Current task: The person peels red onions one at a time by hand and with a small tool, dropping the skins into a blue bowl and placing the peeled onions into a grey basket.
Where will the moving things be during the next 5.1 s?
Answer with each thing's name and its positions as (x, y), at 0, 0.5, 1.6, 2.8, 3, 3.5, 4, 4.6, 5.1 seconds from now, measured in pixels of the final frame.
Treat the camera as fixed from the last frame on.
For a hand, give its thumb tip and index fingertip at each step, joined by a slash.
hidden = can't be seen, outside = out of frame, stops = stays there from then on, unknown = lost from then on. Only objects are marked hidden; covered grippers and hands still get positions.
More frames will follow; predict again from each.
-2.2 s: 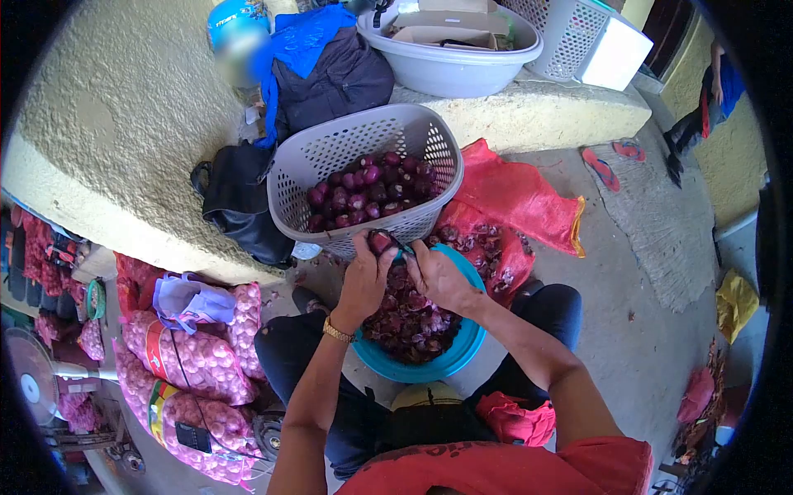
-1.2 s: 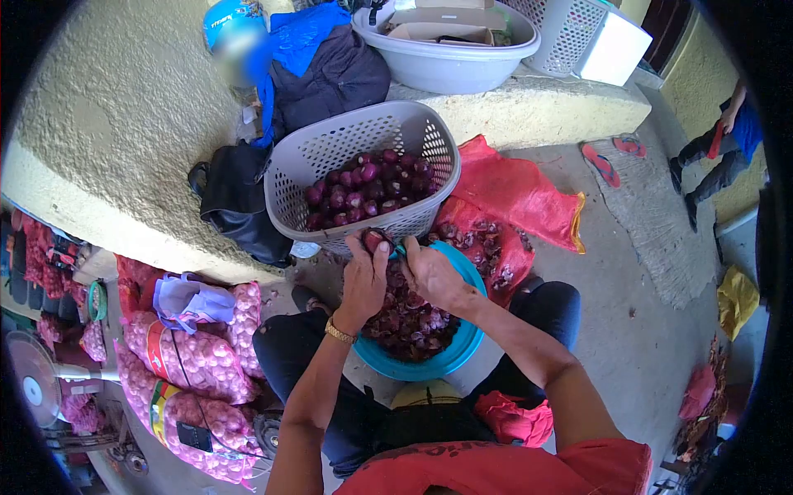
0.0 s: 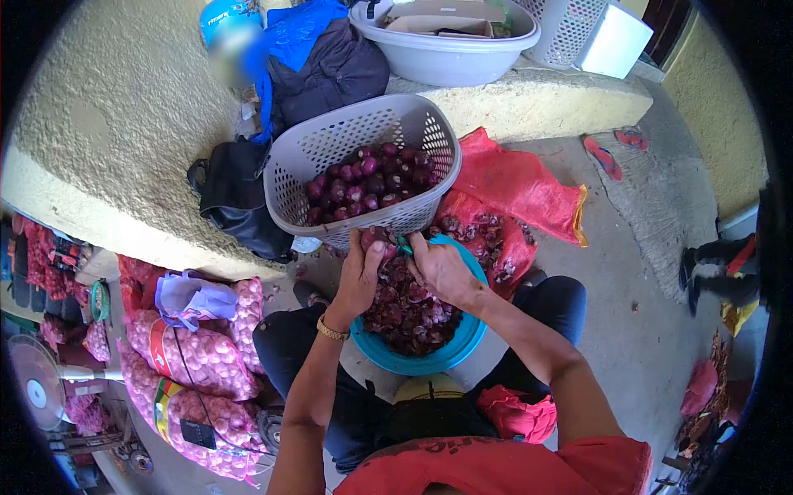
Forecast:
red onion: (378, 241) (384, 240) (375, 232) (395, 246) (396, 245) (389, 242) (399, 248) stops
small knife with teal handle: (404, 246) (430, 223) (432, 227) (419, 247) (418, 245) (412, 245) (421, 248) stops
left hand: (377, 241)/(366, 217) (390, 248)/(380, 222) (385, 244)/(376, 216) (379, 231)/(401, 229) (379, 232)/(403, 233) (370, 224)/(393, 222) (382, 230)/(398, 225) (379, 230)/(403, 230) (386, 236)/(396, 220)
right hand: (409, 260)/(417, 246) (414, 237)/(419, 218) (425, 241)/(422, 237) (408, 263)/(420, 248) (406, 266)/(421, 254) (403, 277)/(412, 254) (406, 269)/(417, 239) (404, 265)/(423, 250) (405, 274)/(423, 260)

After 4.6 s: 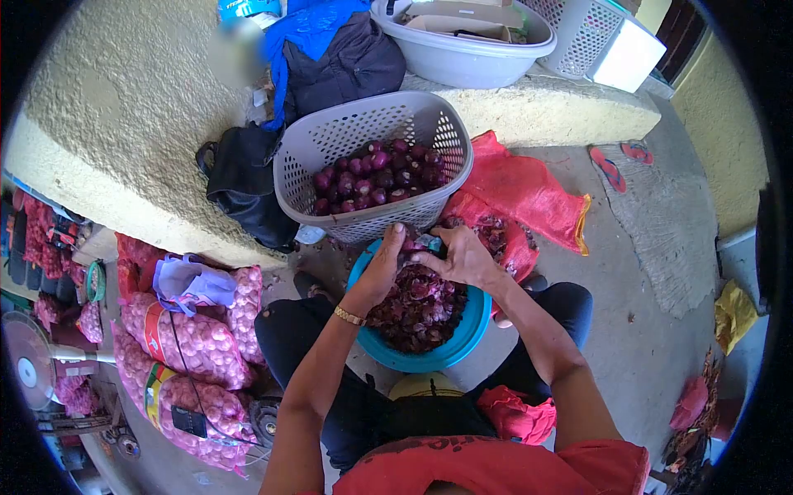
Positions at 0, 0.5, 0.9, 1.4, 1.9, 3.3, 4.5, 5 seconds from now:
left hand: (392, 222)/(414, 224) (399, 229)/(408, 214) (383, 216)/(403, 218) (393, 220)/(416, 227) (395, 222)/(417, 231) (390, 220)/(409, 223) (397, 227)/(403, 215) (413, 250)/(402, 221)

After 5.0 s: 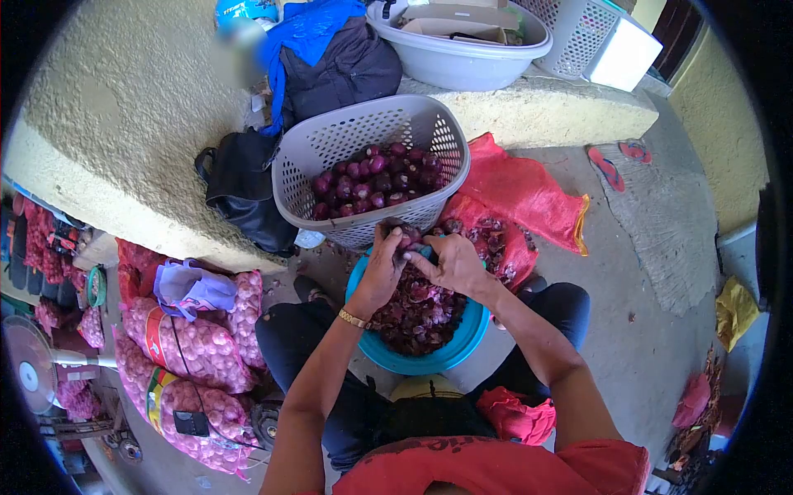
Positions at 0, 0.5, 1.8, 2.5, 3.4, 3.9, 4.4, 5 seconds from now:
left hand: (410, 253)/(399, 225) (393, 231)/(399, 223) (397, 232)/(403, 222) (383, 220)/(401, 216) (394, 226)/(403, 214) (399, 232)/(408, 220) (398, 228)/(408, 220) (394, 228)/(405, 221)
right hand: (410, 257)/(425, 251) (410, 262)/(421, 240) (415, 274)/(425, 262) (415, 255)/(435, 238) (416, 259)/(436, 239) (417, 254)/(442, 231) stops

